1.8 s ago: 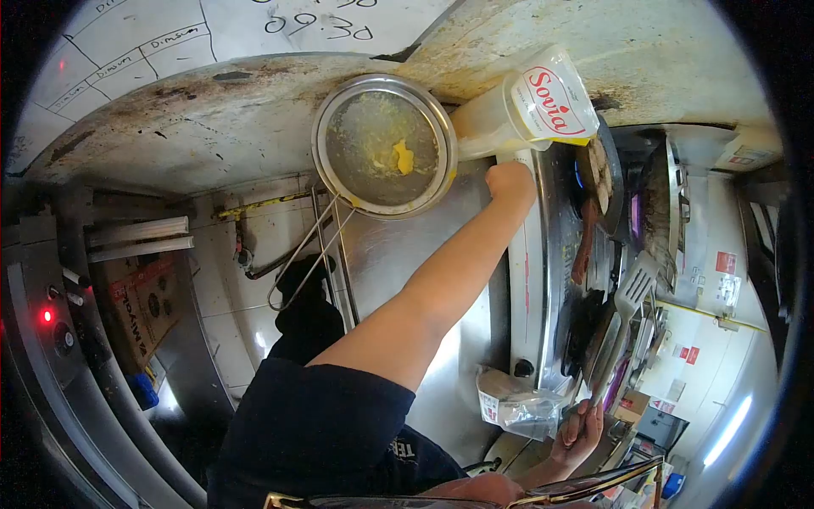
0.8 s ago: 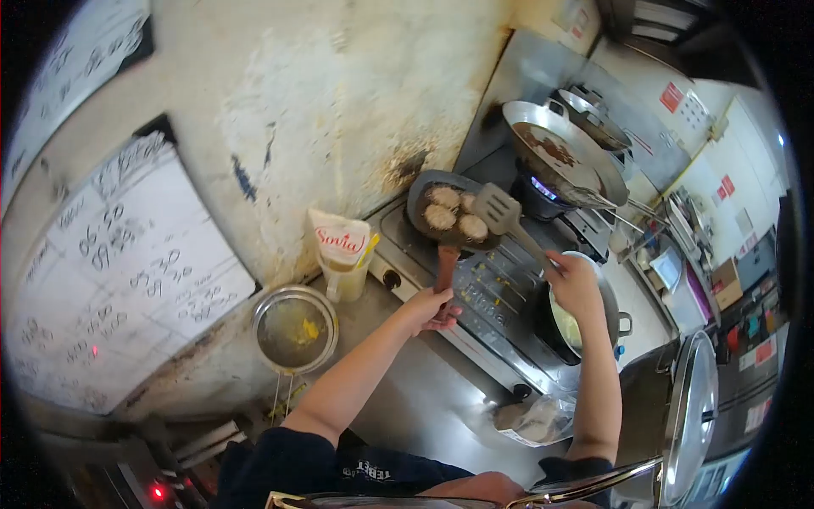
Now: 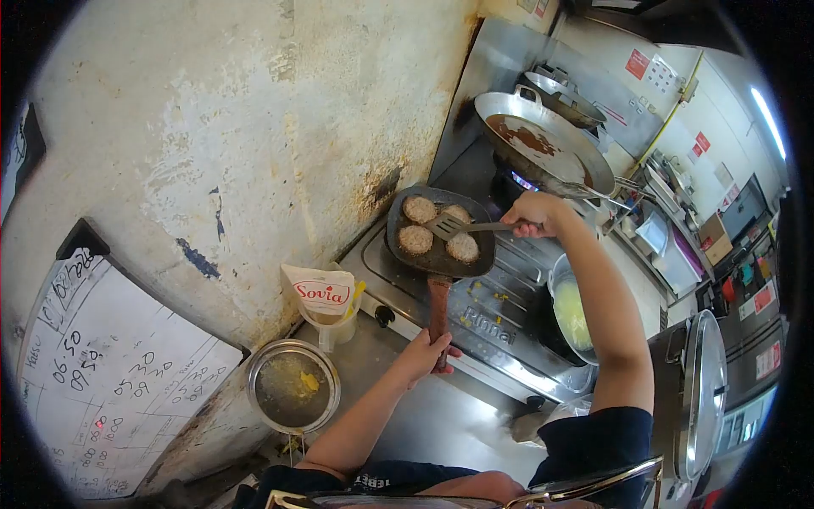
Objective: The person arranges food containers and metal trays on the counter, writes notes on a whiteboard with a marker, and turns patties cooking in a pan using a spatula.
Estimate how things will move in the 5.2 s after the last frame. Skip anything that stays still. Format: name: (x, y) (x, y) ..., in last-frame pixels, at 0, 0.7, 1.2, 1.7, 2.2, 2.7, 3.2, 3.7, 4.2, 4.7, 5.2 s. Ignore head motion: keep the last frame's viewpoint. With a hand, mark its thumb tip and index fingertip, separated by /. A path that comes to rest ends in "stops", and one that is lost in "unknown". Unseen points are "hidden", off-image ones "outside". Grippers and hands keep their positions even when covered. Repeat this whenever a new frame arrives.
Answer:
slotted spatula: (468, 228) (470, 200) (464, 187) (468, 194) (471, 201) (479, 204) (506, 219) (495, 233) (483, 192) (489, 208) (475, 234)
round meat patty: (457, 214) (457, 214) (457, 214) (457, 214) (457, 214) (457, 214) (457, 214) (454, 219) (450, 201) (470, 224) (470, 224)
right hand: (506, 221)/(508, 229) (514, 201)/(515, 206) (482, 217)/(484, 213) (480, 240)/(481, 225) (509, 228)/(504, 220) (518, 233)/(516, 225) (533, 220)/(541, 223) (543, 237)/(533, 236) (520, 199)/(515, 196) (533, 231)/(519, 219) (525, 244)/(511, 235)

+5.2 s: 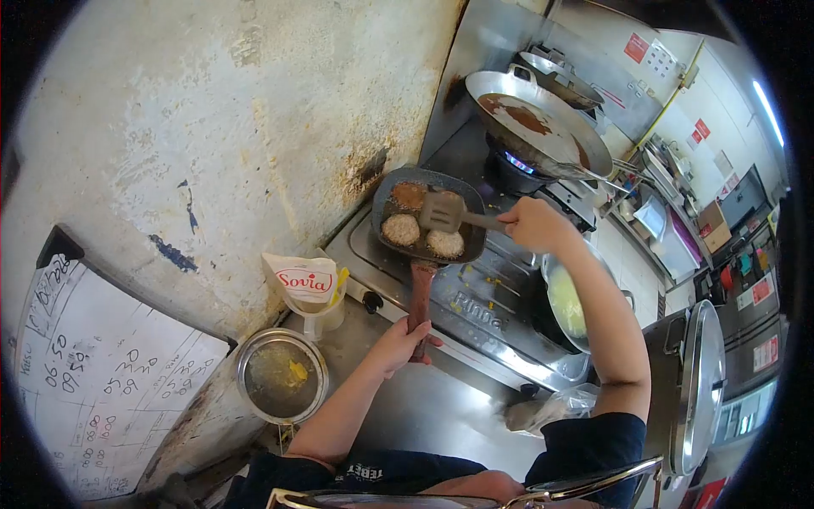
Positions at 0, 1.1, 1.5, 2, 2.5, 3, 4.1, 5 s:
slotted spatula: (463, 216) (436, 194) (434, 196) (498, 221) (485, 223) (435, 218) (484, 214) (483, 189)
round meat patty: (401, 229) (385, 213) (411, 224) stops
round meat patty: (444, 242) (444, 242) (444, 242) (444, 242) (418, 234) (404, 244) (452, 231) (452, 231)
right hand: (516, 227)/(501, 218) (492, 217)/(483, 207) (490, 223)/(486, 211) (551, 227)/(539, 220) (552, 237)/(539, 228) (513, 235)/(494, 223) (540, 249)/(523, 231) (541, 231)/(525, 209)

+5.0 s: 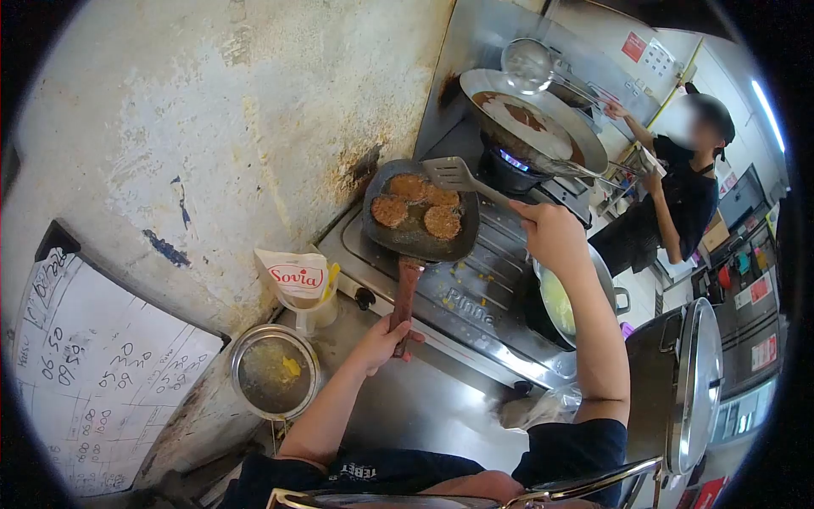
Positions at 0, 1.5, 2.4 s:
slotted spatula: (473, 185) (449, 192) (284, 386)
left hand: (409, 321)/(412, 321) (406, 309)/(412, 314) (377, 486)/(390, 471)
right hand: (531, 226)/(515, 204) (492, 230)/(476, 207) (341, 412)/(339, 400)

